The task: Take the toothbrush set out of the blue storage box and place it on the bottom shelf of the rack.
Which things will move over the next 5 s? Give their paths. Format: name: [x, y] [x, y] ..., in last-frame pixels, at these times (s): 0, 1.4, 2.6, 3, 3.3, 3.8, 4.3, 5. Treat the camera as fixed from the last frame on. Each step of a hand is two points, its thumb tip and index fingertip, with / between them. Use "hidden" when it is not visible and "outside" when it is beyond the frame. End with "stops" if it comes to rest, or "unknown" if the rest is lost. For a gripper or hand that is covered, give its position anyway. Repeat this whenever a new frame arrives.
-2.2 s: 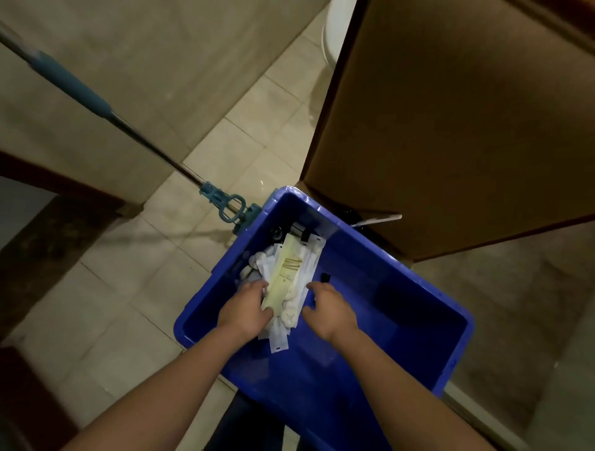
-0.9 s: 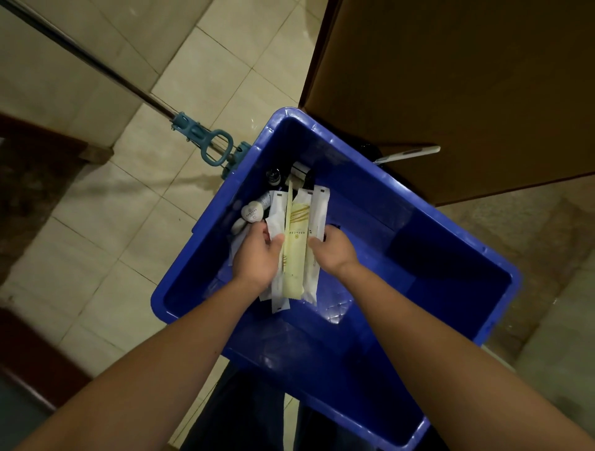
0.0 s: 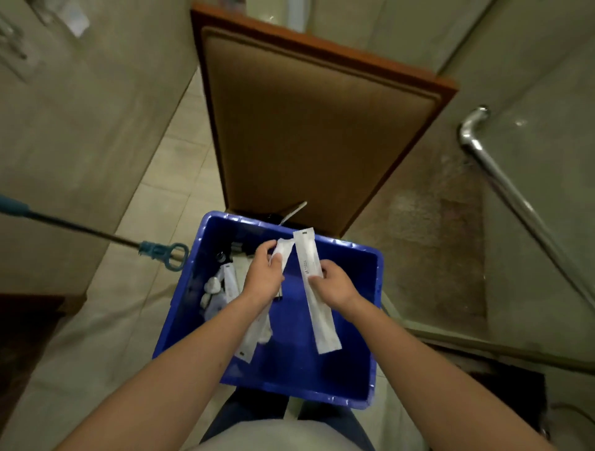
long white toiletry packet: [267, 296] outside outside outside outside outside hidden outside
long white toiletry packet: [316, 290] outside outside outside outside hidden hidden hidden
left hand: [276, 252]/[276, 239] outside outside outside outside unknown
right hand: [310, 276]/[308, 268] outside outside outside outside unknown

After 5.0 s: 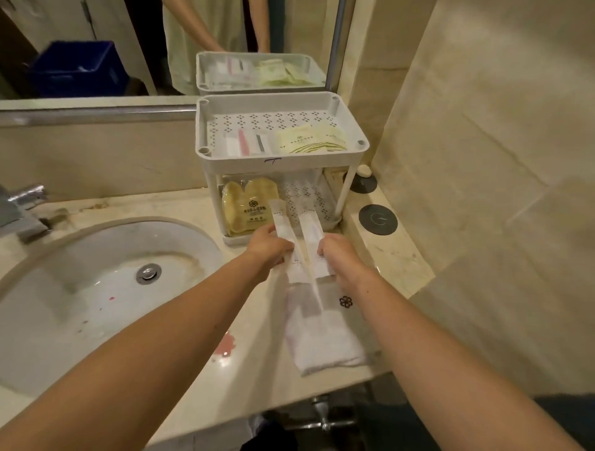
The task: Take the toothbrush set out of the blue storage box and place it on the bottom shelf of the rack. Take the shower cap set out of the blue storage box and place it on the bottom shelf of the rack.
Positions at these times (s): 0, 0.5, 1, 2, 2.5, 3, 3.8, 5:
long white toiletry packet: [288, 242] [289, 210] [290, 205] [292, 204] [292, 204] [292, 204] hidden hidden
long white toiletry packet: [314, 242] [303, 209] [301, 205] [304, 203] [304, 203] [304, 203] hidden hidden
left hand: [291, 248]/[281, 228] [291, 217]/[282, 197] [285, 213]/[282, 194] [282, 240]/[274, 211] [247, 317]/[234, 278] outside/[43, 437] unknown
right hand: [324, 257]/[318, 249] [312, 224]/[311, 207] [311, 218]/[310, 200] [301, 239]/[297, 215] [283, 311]/[270, 271] outside/[109, 400] unknown

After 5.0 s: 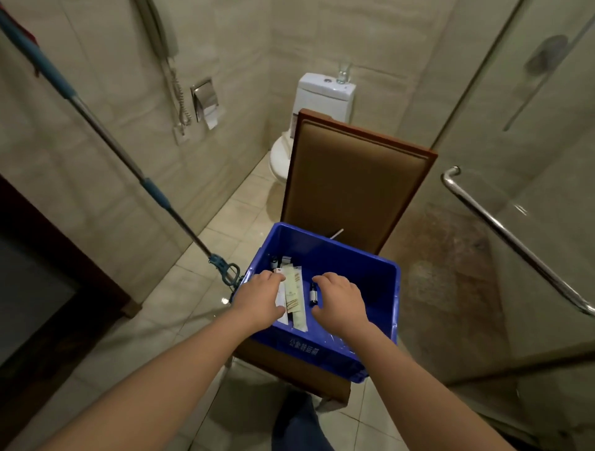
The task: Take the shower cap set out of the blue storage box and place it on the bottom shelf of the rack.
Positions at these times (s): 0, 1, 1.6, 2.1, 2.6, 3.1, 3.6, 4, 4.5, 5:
long white toiletry packet: [281, 296] [281, 296] [283, 300] [286, 296] [285, 290] [289, 282] [299, 265] [321, 262] [359, 291] [467, 398]
long white toiletry packet: hidden [300, 278] [300, 290] [296, 287] [305, 285] [323, 282] [342, 275] [356, 274] [371, 301] [469, 409]
left hand: [286, 305]/[285, 271] [286, 296]/[277, 284] [284, 303]/[283, 301] [287, 296]/[285, 295] [283, 288]/[284, 287] [291, 272]/[297, 277] [313, 255]/[312, 263] [331, 247]/[334, 253] [380, 283]/[381, 293] [483, 425]/[484, 408]
right hand: [313, 302]/[313, 273] [307, 289]/[304, 286] [304, 295]/[299, 296] [299, 289]/[294, 293] [306, 287]/[303, 291] [320, 279]/[322, 279] [336, 263]/[330, 268] [359, 261]/[349, 262] [380, 295]/[380, 292] [539, 442]/[577, 388]

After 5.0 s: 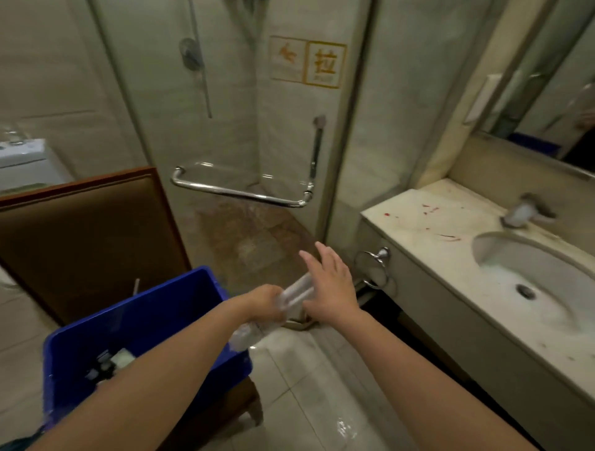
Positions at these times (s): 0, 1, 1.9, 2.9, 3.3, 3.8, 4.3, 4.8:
long white toiletry packet: [271, 312] [511, 311] outside outside outside outside outside outside
long white toiletry packet: [277, 316] [526, 324] outside outside outside outside outside outside
left hand: [287, 316]/[286, 305] [528, 322]/[504, 277] outside outside outside outside outside outside
right hand: [308, 296]/[301, 252] [527, 334]/[512, 326] outside outside outside outside outside outside

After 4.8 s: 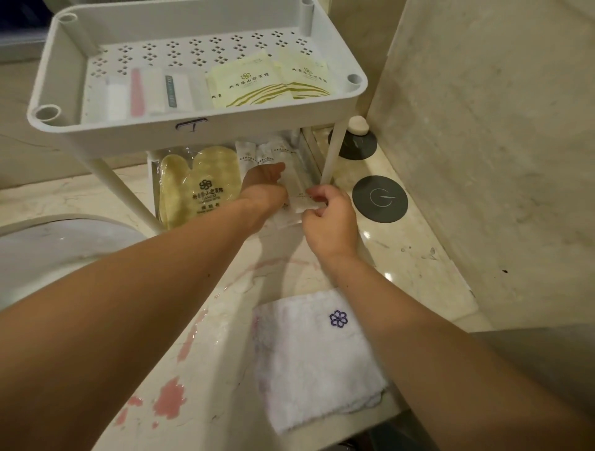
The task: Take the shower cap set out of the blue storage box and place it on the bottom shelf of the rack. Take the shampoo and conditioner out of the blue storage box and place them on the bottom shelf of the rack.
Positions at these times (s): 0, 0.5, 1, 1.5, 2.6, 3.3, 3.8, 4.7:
left hand: [280, 198]/[281, 165] [264, 210]/[268, 177] [218, 260]/[213, 216] [100, 342]/[89, 289] unknown
right hand: [309, 214]/[304, 191] [303, 214]/[301, 194] [259, 258]/[252, 219] [140, 320]/[130, 270] outside unknown

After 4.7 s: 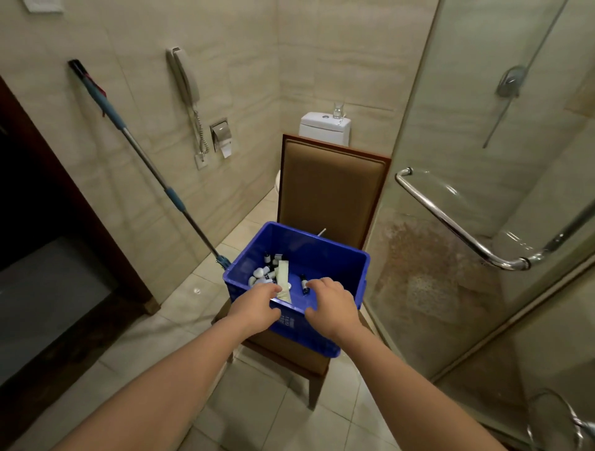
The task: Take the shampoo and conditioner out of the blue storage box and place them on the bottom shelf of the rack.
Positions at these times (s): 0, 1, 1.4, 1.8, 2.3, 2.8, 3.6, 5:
pale yellow striped packet: [283, 276] [283, 276] [283, 276] [283, 276] [283, 277] [281, 270] [292, 239] [438, 330]
pale yellow striped packet: hidden [285, 296] [285, 296] [285, 296] [285, 296] [285, 292] [299, 259] [466, 366]
left hand: [279, 307]/[280, 283] [264, 265]/[267, 255] [268, 275]/[268, 270] [275, 289]/[274, 284] [276, 293]/[278, 284] [285, 275]/[278, 279] [295, 243]/[290, 244] [428, 331]/[440, 316]
right hand: [307, 304]/[306, 278] [290, 262]/[291, 252] [292, 270]/[293, 264] [289, 284]/[292, 279] [289, 284]/[290, 283] [284, 278]/[283, 281] [302, 255]/[297, 254] [456, 378]/[493, 365]

